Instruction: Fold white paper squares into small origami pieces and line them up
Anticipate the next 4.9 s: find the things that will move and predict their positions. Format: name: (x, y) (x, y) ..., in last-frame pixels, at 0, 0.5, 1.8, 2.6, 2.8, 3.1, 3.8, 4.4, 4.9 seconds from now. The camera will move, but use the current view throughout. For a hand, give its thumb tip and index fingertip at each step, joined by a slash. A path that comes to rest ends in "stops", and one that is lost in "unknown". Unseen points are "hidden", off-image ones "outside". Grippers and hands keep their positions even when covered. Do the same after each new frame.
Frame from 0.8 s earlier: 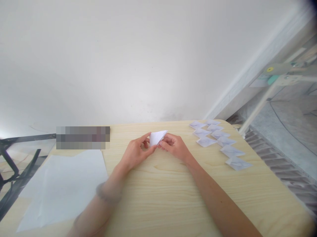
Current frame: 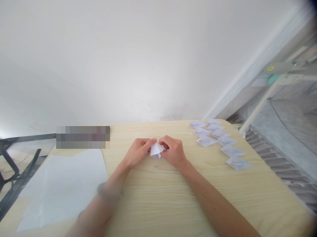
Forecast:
folded white origami paper: (157, 149) (153, 146) (152, 149) (156, 140) (153, 139) (152, 140) (154, 138) (159, 146) (158, 145)
left hand: (156, 140)/(158, 150) (152, 138)/(157, 144) (154, 140)/(156, 141) (152, 138)/(157, 136) (156, 145)/(158, 141) (158, 145)/(159, 145) (156, 144)/(156, 143) (157, 143)/(161, 149) (157, 146)/(160, 148)
right hand: (159, 145)/(160, 147) (164, 142)/(160, 141) (159, 142)/(160, 147) (164, 136)/(163, 141) (162, 136)/(162, 141) (162, 138)/(162, 143) (163, 137)/(162, 141) (161, 139)/(159, 142) (161, 139)/(159, 142)

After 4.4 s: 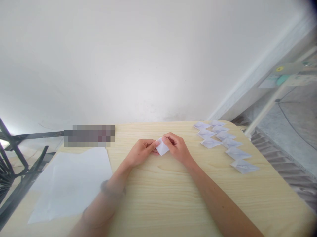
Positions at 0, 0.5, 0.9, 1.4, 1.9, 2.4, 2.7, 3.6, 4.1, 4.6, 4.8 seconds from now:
folded white origami paper: (162, 146) (162, 145) (162, 145) (162, 144) (159, 142) (161, 144) (160, 145) (158, 150) (158, 146) (159, 140) (158, 137)
left hand: (161, 144)/(165, 150) (161, 146)/(164, 148) (162, 146)/(164, 149) (160, 144)/(162, 143) (162, 147)/(160, 153) (159, 142)/(164, 153) (160, 142)/(160, 150) (157, 139)/(157, 143) (156, 138)/(157, 137) (159, 147)/(157, 138) (157, 145)/(156, 135)
right hand: (165, 139)/(163, 143) (165, 139)/(163, 143) (165, 139)/(164, 143) (166, 137)/(163, 140) (166, 137)/(164, 141) (166, 137)/(164, 142) (165, 138)/(163, 142) (161, 143)/(160, 145) (164, 139)/(162, 142) (168, 136)/(164, 135) (168, 139)/(163, 134)

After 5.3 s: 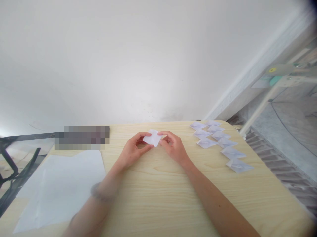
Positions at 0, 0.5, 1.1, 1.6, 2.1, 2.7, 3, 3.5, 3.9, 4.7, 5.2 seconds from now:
folded white origami paper: (154, 138) (153, 138) (152, 140) (152, 141) (152, 141) (153, 143) (152, 142) (152, 143) (152, 145) (150, 152) (149, 153)
left hand: (152, 146)/(151, 137) (153, 147)/(152, 137) (153, 147)/(154, 139) (150, 143)/(152, 138) (149, 142)/(150, 139) (151, 145)/(153, 143) (150, 140)/(153, 139) (150, 139)/(149, 132) (153, 142)/(153, 138) (152, 143)/(153, 146) (151, 144)/(153, 147)
right hand: (163, 141)/(158, 135) (162, 141)/(158, 136) (161, 142)/(157, 138) (159, 143)/(157, 139) (160, 141)/(157, 140) (161, 140)/(158, 140) (161, 139)/(158, 139) (160, 139)/(161, 137) (158, 142)/(157, 138) (156, 146)/(161, 153) (155, 148)/(161, 155)

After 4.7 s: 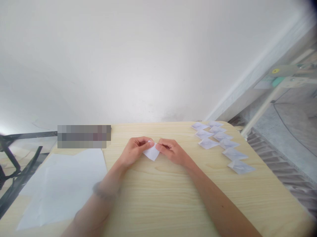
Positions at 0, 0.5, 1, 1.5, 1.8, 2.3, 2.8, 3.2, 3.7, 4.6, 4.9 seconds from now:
folded white origami paper: (152, 151) (151, 153) (156, 143) (152, 143) (152, 147) (154, 143) (151, 141) (153, 144) (154, 139) (154, 140) (155, 142)
left hand: (154, 143)/(155, 146) (153, 144)/(154, 147) (151, 140)/(156, 138) (155, 143)/(157, 139) (153, 144)/(155, 143) (151, 139)/(156, 138) (152, 141)/(152, 136) (154, 143)/(151, 136) (155, 144)/(153, 136) (154, 143)/(156, 141) (155, 145)/(157, 143)
right hand: (158, 146)/(163, 153) (157, 148)/(163, 155) (163, 138)/(166, 147) (161, 141)/(162, 149) (159, 145)/(161, 153) (161, 140)/(163, 149) (159, 143)/(160, 147) (160, 144)/(161, 147) (160, 145)/(162, 153) (159, 145)/(161, 153) (160, 144)/(161, 149)

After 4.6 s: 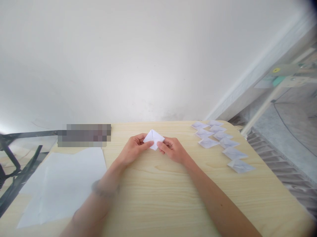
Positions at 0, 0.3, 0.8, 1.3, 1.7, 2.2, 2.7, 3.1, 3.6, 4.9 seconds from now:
left hand: (154, 142)/(156, 140) (155, 144)/(157, 142) (150, 140)/(151, 138) (149, 144)/(150, 141) (149, 141)/(153, 138) (151, 140)/(151, 138) (154, 142)/(151, 143) (153, 142)/(149, 139) (155, 144)/(156, 144) (152, 143)/(156, 139)
right hand: (159, 144)/(161, 152) (160, 143)/(161, 148) (164, 139)/(160, 137) (160, 143)/(157, 141) (163, 139)/(158, 138) (164, 139)/(158, 139) (164, 140)/(162, 140) (163, 140)/(164, 141) (161, 144)/(162, 141) (161, 143)/(158, 135)

